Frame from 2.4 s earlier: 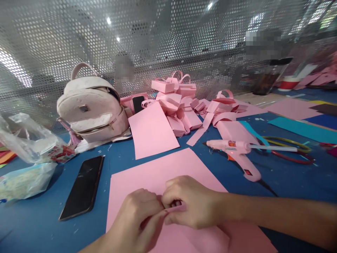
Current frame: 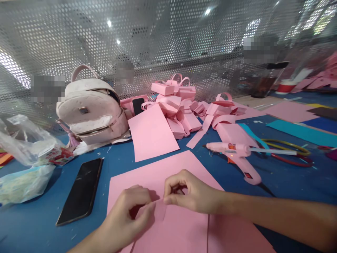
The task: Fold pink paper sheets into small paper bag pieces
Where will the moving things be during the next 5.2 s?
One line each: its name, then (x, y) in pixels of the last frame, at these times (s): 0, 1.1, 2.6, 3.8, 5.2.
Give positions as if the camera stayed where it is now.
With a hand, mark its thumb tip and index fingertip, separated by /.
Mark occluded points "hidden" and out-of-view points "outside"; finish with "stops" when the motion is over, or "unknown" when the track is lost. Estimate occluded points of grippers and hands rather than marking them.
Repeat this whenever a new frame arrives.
creased pink paper sheet: (170, 229) (165, 228) (159, 215) (172, 231) (174, 237)
left hand: (155, 199)/(142, 217) (155, 193)/(148, 215) (139, 180)/(128, 194) (162, 208)/(150, 222) (162, 217)/(144, 225)
right hand: (160, 205)/(171, 205) (164, 203)/(170, 203) (163, 171)/(170, 179) (159, 196)/(168, 194) (161, 201)/(173, 204)

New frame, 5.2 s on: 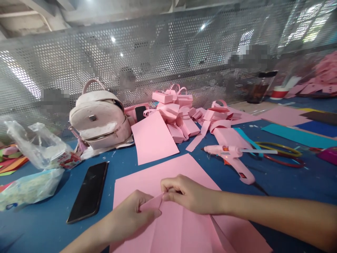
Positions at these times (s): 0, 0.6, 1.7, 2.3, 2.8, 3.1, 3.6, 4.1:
creased pink paper sheet: (174, 228) (176, 227) (160, 215) (152, 205) (151, 205) (150, 205) (143, 195) (147, 188)
left hand: (163, 211)/(147, 218) (163, 218)/(159, 220) (145, 182)/(130, 194) (137, 175)/(126, 189) (139, 184)/(142, 162) (132, 167)/(138, 167) (126, 160)/(126, 159) (122, 160)/(124, 159)
right hand: (162, 197)/(173, 200) (164, 196)/(176, 198) (160, 183)/(171, 187) (162, 177)/(172, 183) (167, 182)/(159, 171) (170, 182)/(160, 173) (166, 169)/(162, 170) (169, 161)/(162, 159)

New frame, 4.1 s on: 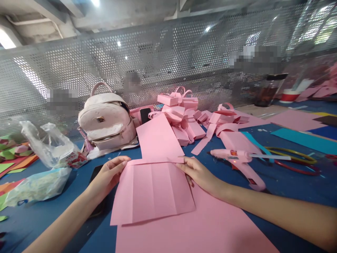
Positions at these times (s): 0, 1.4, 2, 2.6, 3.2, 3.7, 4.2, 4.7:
creased pink paper sheet: (153, 191) (156, 199) (158, 199) (159, 198) (155, 224) (166, 231) (163, 228) (170, 219)
left hand: (129, 161)/(130, 161) (133, 162)/(127, 172) (133, 162)/(125, 173) (133, 164)/(126, 173) (146, 180)/(146, 182) (169, 201)/(168, 174) unknown
right hand: (175, 164)/(168, 162) (174, 164)/(171, 164) (175, 158)/(179, 166) (176, 158)/(179, 165) (170, 185)/(170, 191) (178, 189)/(168, 185) (188, 185)/(182, 189) (177, 182)/(184, 186)

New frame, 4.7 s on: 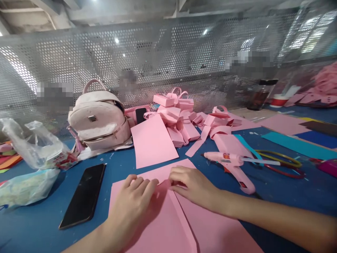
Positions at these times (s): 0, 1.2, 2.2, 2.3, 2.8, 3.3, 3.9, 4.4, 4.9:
creased pink paper sheet: (161, 223) (165, 221) (155, 230) (154, 234) (146, 251) (149, 238) (148, 219) (149, 221) (148, 224)
left hand: (154, 188)/(158, 186) (167, 231)/(169, 205) (176, 249)/(186, 234) outside/(191, 240) outside/(187, 237) (146, 195)/(148, 191) (140, 180)/(137, 181) (139, 184)/(137, 182) (140, 189)/(141, 191)
right hand: (170, 184)/(177, 189) (184, 196)/(174, 197) (159, 212)/(139, 207) (155, 214)/(134, 210) (136, 231)/(120, 218) (160, 198)/(157, 194) (162, 173)/(170, 176) (163, 177)/(165, 176) (161, 184)/(160, 188)

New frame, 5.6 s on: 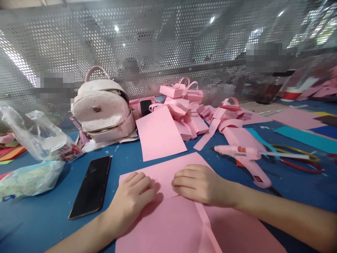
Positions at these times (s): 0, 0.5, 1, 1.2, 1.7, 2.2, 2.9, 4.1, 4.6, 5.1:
creased pink paper sheet: (163, 219) (164, 214) (167, 216) (167, 216) (167, 216) (171, 228) (175, 227) (172, 232) (168, 228) (173, 235)
left hand: (158, 192)/(154, 198) (152, 176)/(154, 182) (156, 179)/(158, 183) (155, 180)/(158, 183) (155, 181)/(159, 182) (156, 194)/(163, 192) (158, 188)/(162, 193) unknown
right hand: (180, 187)/(173, 191) (172, 180)/(172, 177) (171, 182)/(172, 177) (171, 182)/(172, 177) (172, 182)/(171, 178) (170, 188)/(170, 193) (172, 183)/(173, 188) (176, 217)/(184, 226) (177, 216)/(183, 227) (175, 213)/(177, 222)

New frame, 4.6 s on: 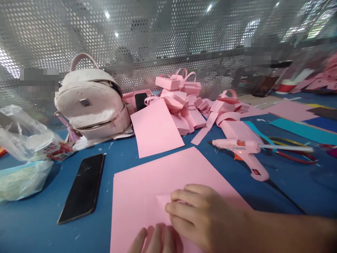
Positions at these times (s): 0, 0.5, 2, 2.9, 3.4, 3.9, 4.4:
creased pink paper sheet: (166, 228) (171, 236) (178, 230) (176, 226) (152, 201) (155, 190) (155, 189)
right hand: (175, 215)/(181, 226) (174, 213)/(175, 222) (175, 191)/(167, 188) (173, 184)/(167, 178) (181, 153)/(175, 146) (180, 158)/(184, 161) (182, 159)/(173, 153)

